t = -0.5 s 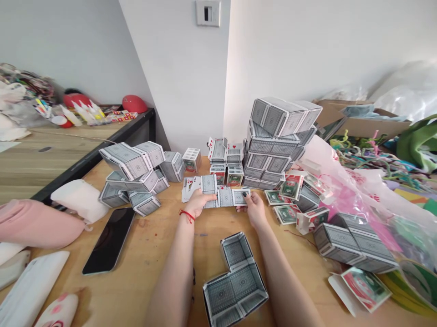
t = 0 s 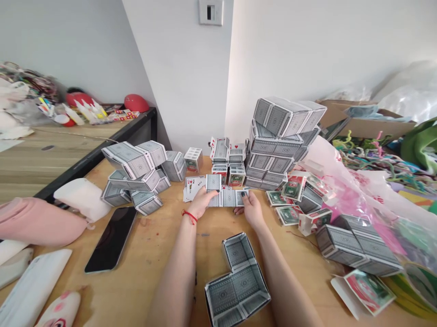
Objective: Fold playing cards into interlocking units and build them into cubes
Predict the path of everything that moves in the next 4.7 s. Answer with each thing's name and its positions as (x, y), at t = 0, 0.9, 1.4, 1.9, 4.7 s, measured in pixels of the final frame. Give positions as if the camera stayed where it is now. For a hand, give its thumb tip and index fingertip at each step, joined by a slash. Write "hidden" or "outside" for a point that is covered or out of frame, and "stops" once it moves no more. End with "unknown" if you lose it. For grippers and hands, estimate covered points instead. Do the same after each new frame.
left hand: (220, 193)/(221, 184) (227, 198)/(221, 182) (228, 198)/(222, 184) (227, 195)/(223, 182) (238, 201)/(238, 193)
right hand: (241, 194)/(242, 196) (237, 197)/(240, 200) (236, 199)/(239, 198) (237, 198)/(240, 197) (251, 190)/(241, 186)

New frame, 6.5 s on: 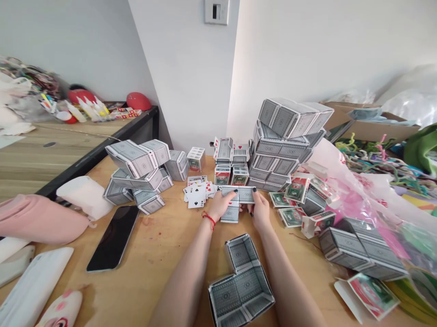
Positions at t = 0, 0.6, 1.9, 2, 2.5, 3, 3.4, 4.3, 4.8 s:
folded playing card unit: (235, 198) (234, 194) (231, 182) (232, 182) (234, 182) (237, 181) (245, 179) (230, 185) (230, 187)
left hand: (237, 193)/(240, 191) (231, 190)/(230, 189) (211, 192)/(209, 180) (214, 191)/(210, 181) (220, 192)/(215, 183) (224, 190)/(221, 175) (229, 192)/(227, 181) (220, 191)/(221, 189) (211, 182)/(220, 189)
right hand: (255, 190)/(251, 201) (253, 192)/(250, 198) (240, 197)/(238, 194) (241, 197)/(238, 194) (243, 197)/(240, 194) (245, 196)/(243, 193) (251, 195)/(250, 192) (237, 202)/(235, 202) (236, 202)/(235, 203)

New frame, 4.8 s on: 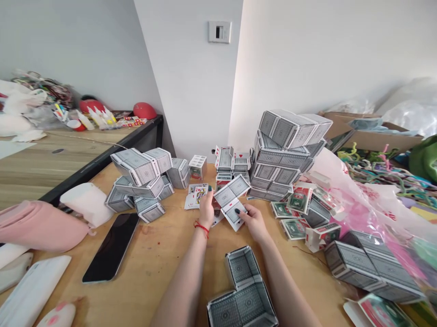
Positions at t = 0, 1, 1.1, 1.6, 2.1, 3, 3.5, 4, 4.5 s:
folded playing card unit: (231, 196) (225, 203) (221, 197) (217, 190) (217, 191) (218, 192) (220, 194) stops
spade playing card: hidden (241, 195) (247, 203) (238, 207) (236, 210) (235, 212) (236, 216) (233, 218) (234, 220)
left hand: (213, 191)/(221, 197) (222, 206)/(221, 193) (218, 202)/(217, 191) (217, 197)/(215, 186) (218, 197)/(217, 187) (219, 195)/(220, 190) (221, 193)/(221, 188) (220, 196)/(221, 192) (220, 197)/(222, 192)
right hand: (237, 211)/(236, 213) (250, 204)/(250, 198) (251, 204)/(254, 196) (241, 206)/(238, 203) (238, 208)/(234, 205) (235, 211)/(233, 208) (236, 214)/(234, 214) (233, 218)/(232, 218) (233, 213)/(234, 221)

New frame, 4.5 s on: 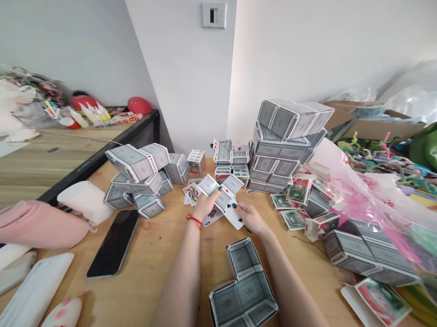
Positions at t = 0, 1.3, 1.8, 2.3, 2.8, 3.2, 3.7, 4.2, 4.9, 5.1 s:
folded playing card unit: (219, 190) (216, 196) (216, 199) (218, 199) (223, 201) (216, 198) (220, 199) (223, 200) (227, 201) (228, 201)
left hand: (219, 191)/(221, 186) (202, 183)/(199, 174) (196, 182)/(200, 189) (201, 184)/(204, 190) (207, 185)/(210, 191) (194, 183)/(200, 189) (201, 184)/(205, 189) (205, 185)/(209, 190) (211, 186)/(213, 191) (210, 186)/(213, 191)
right hand: (233, 207)/(233, 214) (228, 218)/(223, 210) (226, 216)/(225, 215) (229, 216)/(228, 215) (228, 216)/(228, 214) (226, 214)/(226, 214) (227, 211)/(228, 214) (227, 213)/(229, 215) (230, 213)/(230, 212) (230, 213)/(231, 211)

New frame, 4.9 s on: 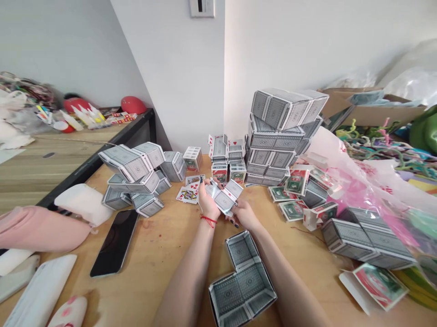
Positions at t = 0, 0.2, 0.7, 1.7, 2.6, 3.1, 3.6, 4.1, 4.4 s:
left hand: (207, 182)/(210, 187) (206, 182)/(210, 187) (208, 183)/(211, 188) (210, 183)/(207, 177) (226, 191)/(220, 178) (223, 189)/(223, 183) (220, 189)/(222, 182) (220, 190)/(222, 180) (224, 190)/(226, 178)
right hand: (228, 208)/(228, 207) (228, 208)/(229, 206) (226, 209)/(228, 205) (232, 207)/(226, 202) (231, 206)/(226, 206) (227, 202)/(226, 207) (225, 201)/(226, 205) (227, 203)/(225, 211) (230, 199)/(229, 210)

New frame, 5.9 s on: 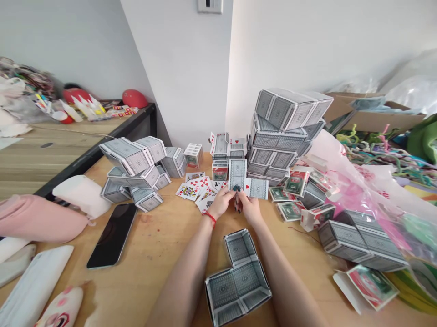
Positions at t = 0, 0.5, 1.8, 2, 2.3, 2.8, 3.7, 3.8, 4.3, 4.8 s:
folded playing card unit: (243, 181) (246, 181) (234, 181) (234, 181) (233, 181) (233, 186) (200, 179) (200, 179) (202, 178) (207, 178)
ace of spades card: (206, 203) (206, 203) (206, 203) (206, 203) (206, 203) (206, 203) (206, 203) (206, 203) (217, 203) (230, 195)
left hand: (239, 190)/(239, 197) (238, 188)/(235, 199) (229, 183)/(229, 174) (230, 185)/(231, 176) (231, 186)/(231, 176) (230, 190)/(233, 182) (198, 178)/(199, 173) (199, 178)/(200, 173) (201, 176)/(202, 174) (207, 178)/(202, 169)
right hand: (238, 189)/(239, 204) (240, 188)/(240, 204) (245, 188)/(249, 181) (245, 188)/(248, 183) (241, 191)/(247, 184) (247, 188)/(247, 188) (214, 213)/(217, 195) (215, 212)/(218, 194) (218, 209)/(219, 200) (240, 190)/(240, 189)

